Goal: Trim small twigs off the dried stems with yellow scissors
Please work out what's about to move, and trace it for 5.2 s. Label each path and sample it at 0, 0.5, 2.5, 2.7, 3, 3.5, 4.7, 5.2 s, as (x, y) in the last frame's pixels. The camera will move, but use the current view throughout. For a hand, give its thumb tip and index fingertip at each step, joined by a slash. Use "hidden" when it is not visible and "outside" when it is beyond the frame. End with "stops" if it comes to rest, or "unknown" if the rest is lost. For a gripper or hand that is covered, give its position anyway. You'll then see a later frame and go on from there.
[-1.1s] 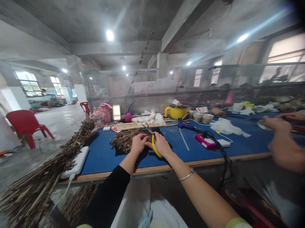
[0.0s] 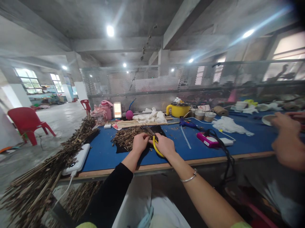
scissors with yellow and red handles: (154, 140) (157, 140) (172, 136) (163, 133) (155, 138) stops
left hand: (148, 137)/(149, 137) (149, 138)/(150, 138) (155, 134)/(153, 135) (152, 132)/(150, 134) (150, 133)/(150, 134) stops
right hand: (150, 141)/(156, 137) (152, 141)/(158, 141) (167, 138)/(168, 132) (159, 135)/(160, 128) (153, 143)/(155, 133) stops

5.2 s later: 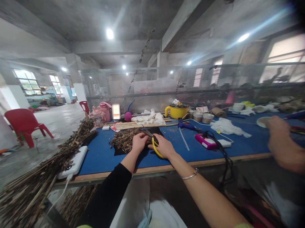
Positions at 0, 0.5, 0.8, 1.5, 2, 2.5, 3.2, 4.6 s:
left hand: (148, 137)/(149, 136) (148, 136)/(149, 139) (147, 136)/(148, 138) (146, 136)/(147, 138) (146, 137)/(148, 138) (146, 135)/(147, 138) (146, 137)/(148, 141) (132, 128)/(128, 131)

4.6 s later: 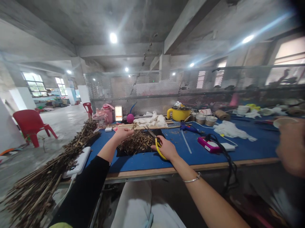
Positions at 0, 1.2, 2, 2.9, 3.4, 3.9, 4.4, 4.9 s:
left hand: (134, 130)/(131, 132) (150, 139)/(150, 139) (149, 139)/(149, 141) (148, 140)/(148, 139) (147, 138)/(146, 138) (150, 140)/(149, 141) (150, 139)/(149, 139) (148, 138)/(148, 137)
right hand: (153, 146)/(157, 138) (153, 145)/(156, 142) (152, 149)/(155, 146) (151, 151)/(157, 143) (151, 150)/(156, 143) (148, 150)/(154, 144) (151, 148)/(157, 146) (150, 151)/(156, 142)

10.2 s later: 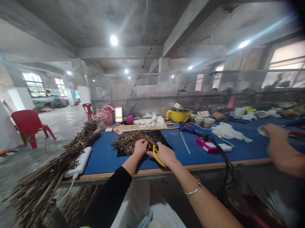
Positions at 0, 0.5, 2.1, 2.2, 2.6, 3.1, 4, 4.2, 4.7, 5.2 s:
scissors with yellow and red handles: (154, 149) (156, 146) (158, 144) (158, 144) (159, 143) (164, 148) (163, 149) (162, 148) (162, 150) (164, 151)
left hand: (148, 141)/(150, 144) (150, 141)/(150, 144) (114, 130)/(114, 131) (115, 127)/(115, 129) (132, 128)/(135, 130) (141, 136)/(142, 135) (144, 138)/(146, 138) (145, 139)/(147, 141) (145, 139)/(147, 140) (142, 138)/(143, 138)
right hand: (149, 152)/(157, 147) (151, 148)/(158, 146) (154, 147)/(159, 142) (154, 147)/(159, 142) (154, 146)/(160, 141) (160, 133)/(156, 147) (165, 135)/(155, 149) (162, 134)/(152, 149) (156, 141)/(155, 150) (165, 138)/(155, 152)

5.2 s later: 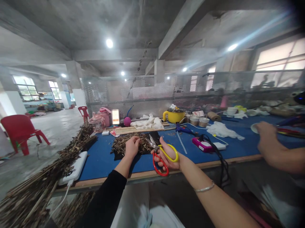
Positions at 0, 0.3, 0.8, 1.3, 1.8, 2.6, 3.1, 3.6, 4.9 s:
left hand: (139, 140)/(141, 140) (141, 141)/(142, 142) (140, 142)/(142, 143) (139, 141)/(140, 141) (140, 141)/(141, 141) (141, 143)/(142, 143) (140, 142)/(141, 142) (141, 143)/(142, 142) (143, 141)/(141, 134)
right hand: (161, 139)/(152, 154) (160, 138)/(150, 151) (152, 141)/(150, 151) (159, 138)/(149, 152) (160, 137)/(147, 150) (154, 142)/(150, 151) (159, 140)/(149, 151) stops

